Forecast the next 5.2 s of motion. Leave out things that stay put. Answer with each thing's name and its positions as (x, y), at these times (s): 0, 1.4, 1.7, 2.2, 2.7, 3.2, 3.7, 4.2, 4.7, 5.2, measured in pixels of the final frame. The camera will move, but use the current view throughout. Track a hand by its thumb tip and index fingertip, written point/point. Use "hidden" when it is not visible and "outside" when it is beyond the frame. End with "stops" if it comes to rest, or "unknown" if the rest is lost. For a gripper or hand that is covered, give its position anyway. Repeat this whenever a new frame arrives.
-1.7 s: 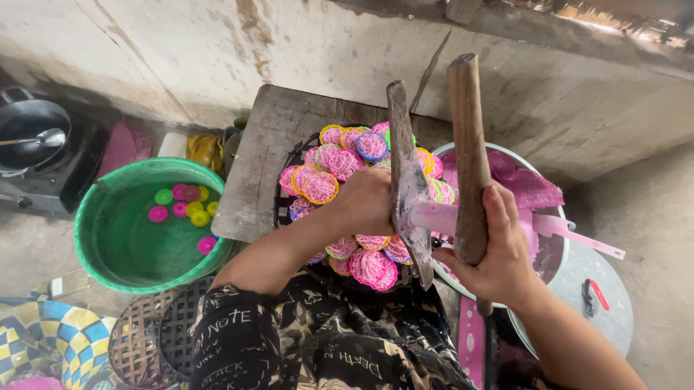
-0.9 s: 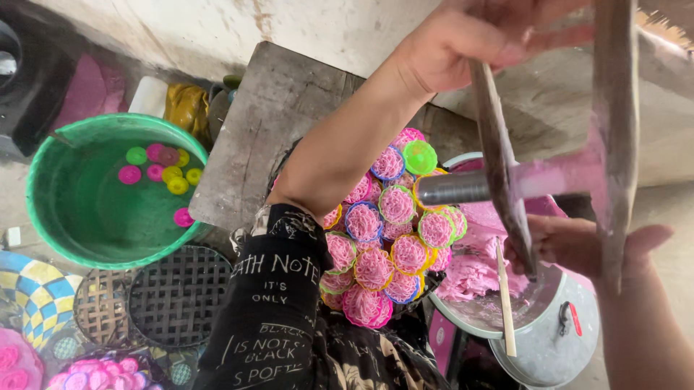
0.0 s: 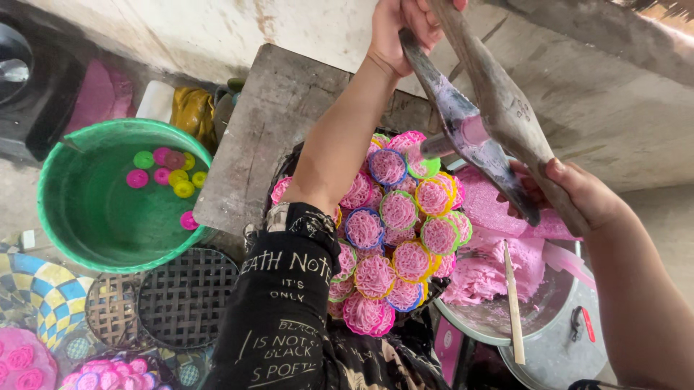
wooden dough press: (483, 125) (593, 183) (527, 258) (482, 249) (474, 243) (465, 264) stops
woven tray piled with filled molds: (380, 227) (380, 227) (380, 227) (380, 227) (380, 227) (380, 227) (380, 227) (380, 227) (380, 227) (388, 248)
left hand: outside outside (49, 140)/(123, 126) (14, 281)/(65, 261) (224, 249)/(251, 250) (234, 227)/(275, 210) (134, 243)/(164, 219) outside outside outside
right hand: (554, 163)/(507, 170) (590, 223)/(552, 219) (513, 263)/(496, 263) (457, 234)/(443, 241) (482, 242)/(464, 246) (467, 274)/(456, 263) (475, 263)/(458, 253) (457, 258)/(442, 251) (467, 253)/(438, 226) (577, 318)/(551, 284)

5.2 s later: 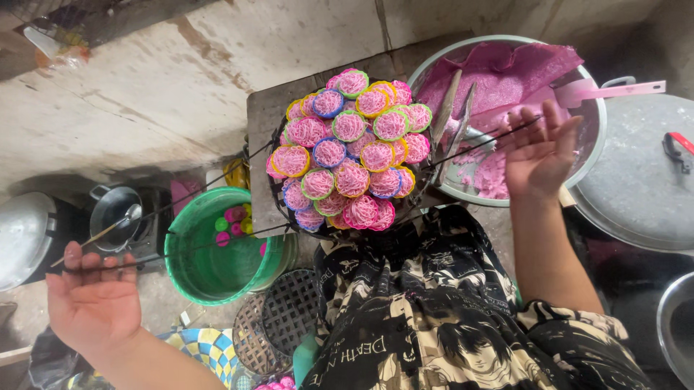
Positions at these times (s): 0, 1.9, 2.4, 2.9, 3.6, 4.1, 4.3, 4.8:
woven tray piled with filled molds: (349, 152) (188, 176) (247, 149) (280, 129) (282, 136) stops
right hand: (583, 120)/(546, 109) outside outside outside (226, 87)/(222, 65) (438, 112)/(432, 97) (443, 142)/(438, 123) (416, 225)/(412, 220)

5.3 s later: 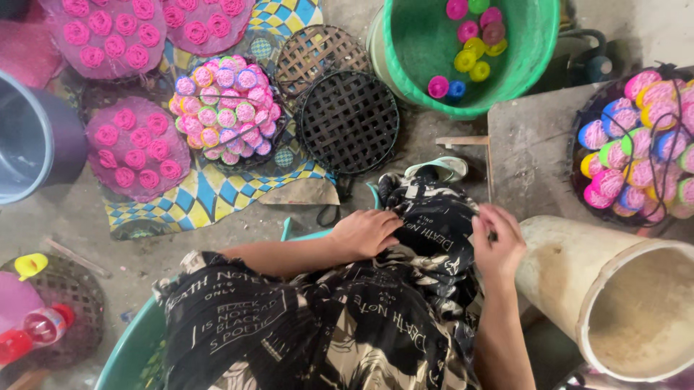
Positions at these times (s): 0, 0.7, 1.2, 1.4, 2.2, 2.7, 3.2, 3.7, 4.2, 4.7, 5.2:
black woven bamboo tray: (348, 121) (348, 121) (348, 121) (348, 121) (348, 121) (339, 138) (356, 161) (300, 69) outside outside outside
left hand: (394, 243)/(398, 225) (360, 148)/(354, 143) (360, 85)/(358, 66) (355, 94)/(358, 72) (354, 95)/(352, 86) (352, 101)/(350, 95) (347, 158)/(346, 155) (226, 81)/(214, 66) outside outside outside
right hand: (478, 218)/(485, 208) (468, 132)/(491, 110) (473, 147)/(496, 125) (477, 151)/(501, 130) (480, 146)/(499, 126) (487, 151)/(508, 130) (474, 141)/(492, 122) (475, 131)/(485, 122) (564, 255)/(531, 210) (685, 382)/(676, 333) outside/(639, 360)

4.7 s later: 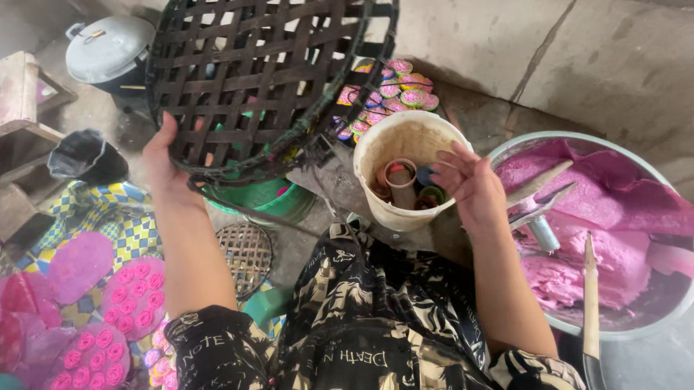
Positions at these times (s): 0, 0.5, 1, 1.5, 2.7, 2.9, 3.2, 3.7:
black woven bamboo tray: (266, 76) (379, 95) (426, 87) (441, 56) (415, 158) stops
left hand: (164, 112)/(184, 106) (265, 95)/(279, 94) (301, 56)/(321, 68) (314, 5)/(340, 15) (329, 153)/(345, 155) (329, 156)/(351, 159) (333, 162)/(340, 152) (343, 164)/(336, 150)
right hand: (485, 161)/(455, 149) (516, 192)/(485, 179) (563, 127)/(547, 110) (576, 95)/(563, 74) (497, 220)/(493, 200) (506, 228)/(500, 211) (537, 231)/(543, 222) (530, 223)/(532, 228)

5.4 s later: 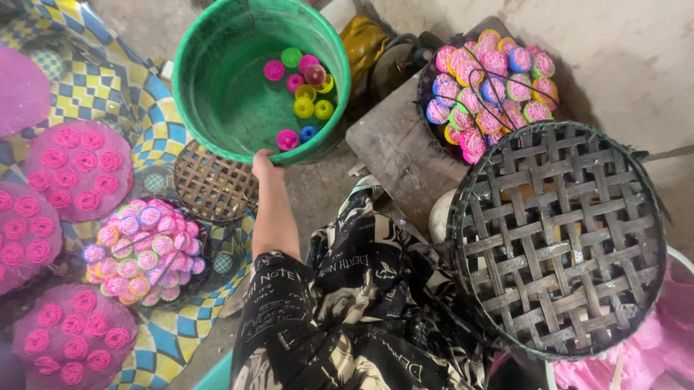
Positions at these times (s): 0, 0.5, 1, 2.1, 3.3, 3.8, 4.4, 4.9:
green plastic basin: (261, 79) outside (652, 74) outside (220, 65) (247, 102) (306, 76) (315, 83)
green plastic mold: (291, 57) outside (664, 40) (602, 174) (637, 232) stops
blue plastic mold: (309, 133) (296, 74) (512, 113) (556, 152) (532, 192) stops
translucent red plastic mold: (316, 74) outside (541, 131) (575, 284) stops
pink plastic mold: (287, 140) (252, 58) (471, 78) (578, 120) (549, 159) stops
pink plastic mold: (274, 70) outside (574, 16) (589, 146) (600, 200) stops
pink plastic mold: (296, 82) outside (595, 71) (624, 271) stops
pink plastic mold: (309, 64) outside (624, 100) (569, 302) stops
yellow plastic mold: (306, 94) outside (523, 92) (563, 171) (564, 249) stops
yellow plastic mold: (304, 107) (299, 12) (535, 63) (516, 174) (530, 254) stops
yellow plastic mold: (323, 109) (332, 33) (512, 131) (498, 273) stops
yellow plastic mold: (324, 83) outside (581, 118) (535, 306) stops
left hand: (268, 142)/(265, 142) (220, 109)/(208, 106) (411, 118)/(405, 97) (534, 115)/(539, 88) (255, 109)/(248, 101) (287, 151)/(285, 158) (322, 109)/(293, 106) (574, 238)/(603, 203)

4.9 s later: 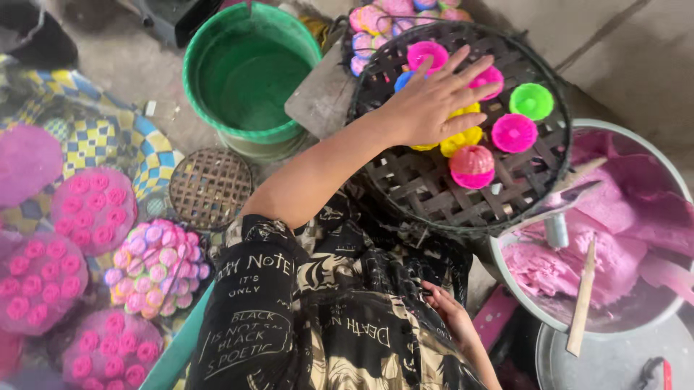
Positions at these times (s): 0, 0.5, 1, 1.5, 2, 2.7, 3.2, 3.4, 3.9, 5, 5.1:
blue plastic mold: (407, 81) (381, 100) (388, 106) (388, 106) (388, 106) (388, 106) (388, 106) (387, 114) (394, 128) stops
translucent red plastic mold: (472, 160) (472, 160) (476, 186) (465, 199) (509, 196) (523, 187) stops
pink plastic mold: (427, 56) (427, 56) (427, 56) (427, 56) (427, 56) (427, 56) (427, 56) (427, 56) (436, 55) (421, 106) (423, 107)
pink plastic mold: (486, 81) (486, 81) (486, 81) (486, 81) (486, 81) (486, 81) (486, 81) (486, 81) (486, 81) (485, 95) (486, 133)
yellow plastic mold: (466, 110) (466, 110) (466, 110) (466, 110) (466, 110) (436, 133) (431, 142) stops
yellow plastic mold: (425, 139) (425, 139) (396, 162) (408, 178) (434, 207) (344, 103) (355, 92) (356, 87) (409, 79) (397, 79) (393, 80)
left hand: (476, 121)/(495, 81) (425, 162)/(437, 117) (404, 193)/(411, 122) (422, 212)/(424, 138) (428, 230)/(467, 201) (373, 125)/(333, 51) (381, 108)/(344, 44) (381, 108)/(346, 41) (427, 101)/(413, 28) (412, 132)/(416, 88) (423, 143)/(430, 99)
right hand: (438, 292)/(426, 285) (476, 271)/(483, 251) (462, 197)/(480, 171) (458, 224)/(475, 180) (530, 173)/(527, 178) (442, 157)/(454, 133) (422, 111)/(427, 90) (404, 114)/(405, 102) (430, 78)/(447, 30) (475, 119)/(500, 65) (478, 157)/(499, 101)

